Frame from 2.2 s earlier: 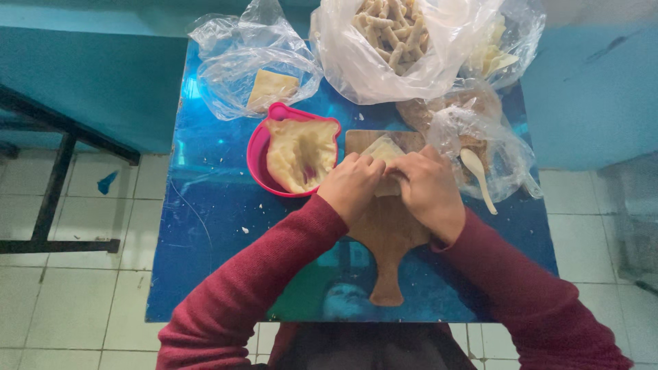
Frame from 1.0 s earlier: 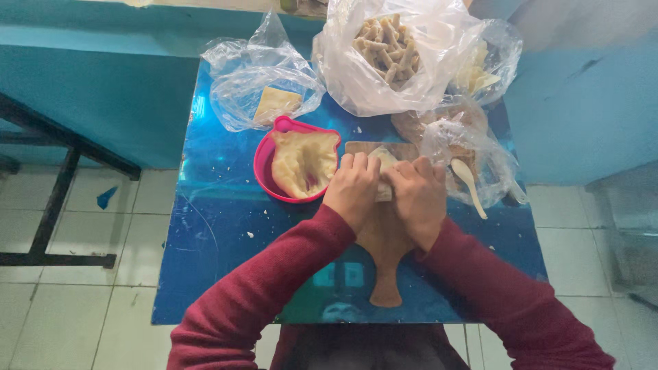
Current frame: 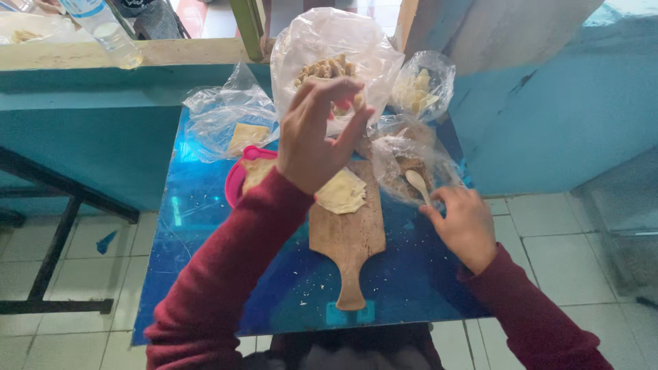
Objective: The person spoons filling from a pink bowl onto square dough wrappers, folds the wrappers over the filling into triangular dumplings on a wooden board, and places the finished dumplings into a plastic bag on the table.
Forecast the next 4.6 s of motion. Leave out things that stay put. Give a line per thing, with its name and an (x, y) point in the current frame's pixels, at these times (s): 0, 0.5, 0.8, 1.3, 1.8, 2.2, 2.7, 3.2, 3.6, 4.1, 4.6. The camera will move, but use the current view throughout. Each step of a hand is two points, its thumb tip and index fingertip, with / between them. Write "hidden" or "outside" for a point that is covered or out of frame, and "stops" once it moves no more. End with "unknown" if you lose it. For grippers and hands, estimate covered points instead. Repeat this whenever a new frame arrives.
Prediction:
cream plastic spoon: (421, 187) (422, 188) (425, 169) (423, 166) (435, 175) (446, 179) (381, 197) (344, 195) (390, 186) (397, 186) (397, 186)
left hand: (364, 116)/(354, 98) (341, 118)/(341, 94) (329, 210)/(325, 207) (325, 218)/(323, 211) (335, 215)/(334, 206) (343, 217)/(344, 202) (344, 216)/(345, 193) (342, 218)/(345, 189) (344, 215)/(346, 187) (347, 218)/(354, 190) (355, 227)/(361, 207)
right hand: (423, 206)/(434, 195) (437, 201)/(438, 193) (440, 173)/(442, 175) (438, 165)/(441, 164) (460, 178)/(463, 179) (476, 183)/(477, 186) (423, 205)/(420, 205) (393, 211)/(389, 200) (439, 197)/(435, 196) (398, 212)/(406, 206) (377, 222)/(375, 212)

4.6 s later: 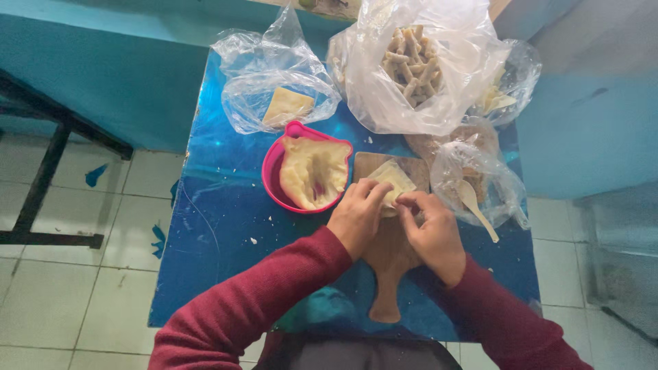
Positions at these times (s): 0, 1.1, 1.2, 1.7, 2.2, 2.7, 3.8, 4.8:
dough wrapper for a small roll: (391, 186) (388, 185) (389, 185) (389, 182) (390, 180) (391, 181) (393, 177) (558, 120)
left hand: (376, 210)/(387, 190) (367, 211)/(370, 199) (367, 206)/(371, 193) (372, 207)/(372, 203) (371, 200)/(372, 197) (371, 199)/(373, 194) (372, 199)/(373, 194) (370, 168)/(368, 168)
right hand: (401, 208)/(401, 198) (388, 206)/(393, 205) (387, 207)/(396, 206) (392, 209)/(387, 200) (394, 203)/(387, 194) (392, 198)/(388, 190) (392, 198)/(388, 189) (509, 130)/(522, 124)

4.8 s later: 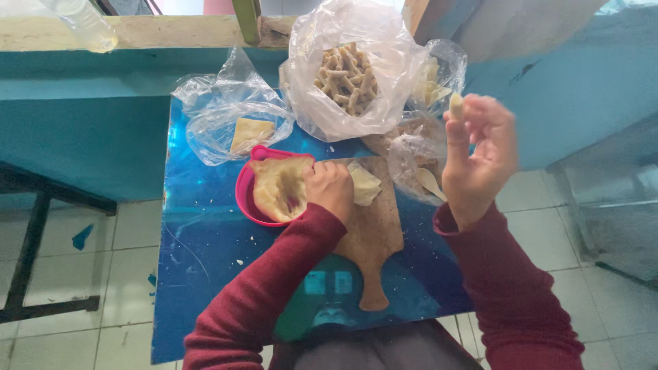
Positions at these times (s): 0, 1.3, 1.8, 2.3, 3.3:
cream plastic spoon: (432, 186) (428, 173) (430, 183) (448, 189) (389, 220)
stack of square dough wrappers: (361, 184) (365, 218) stops
left hand: (339, 177)/(338, 177) (346, 221)/(348, 201) (348, 229)/(337, 223) (348, 231)/(341, 224) (355, 233)/(349, 231)
right hand: (441, 119)/(451, 112) (444, 180)/(447, 179) (447, 190)/(446, 191) (471, 198)/(467, 199) (428, 240)/(423, 231)

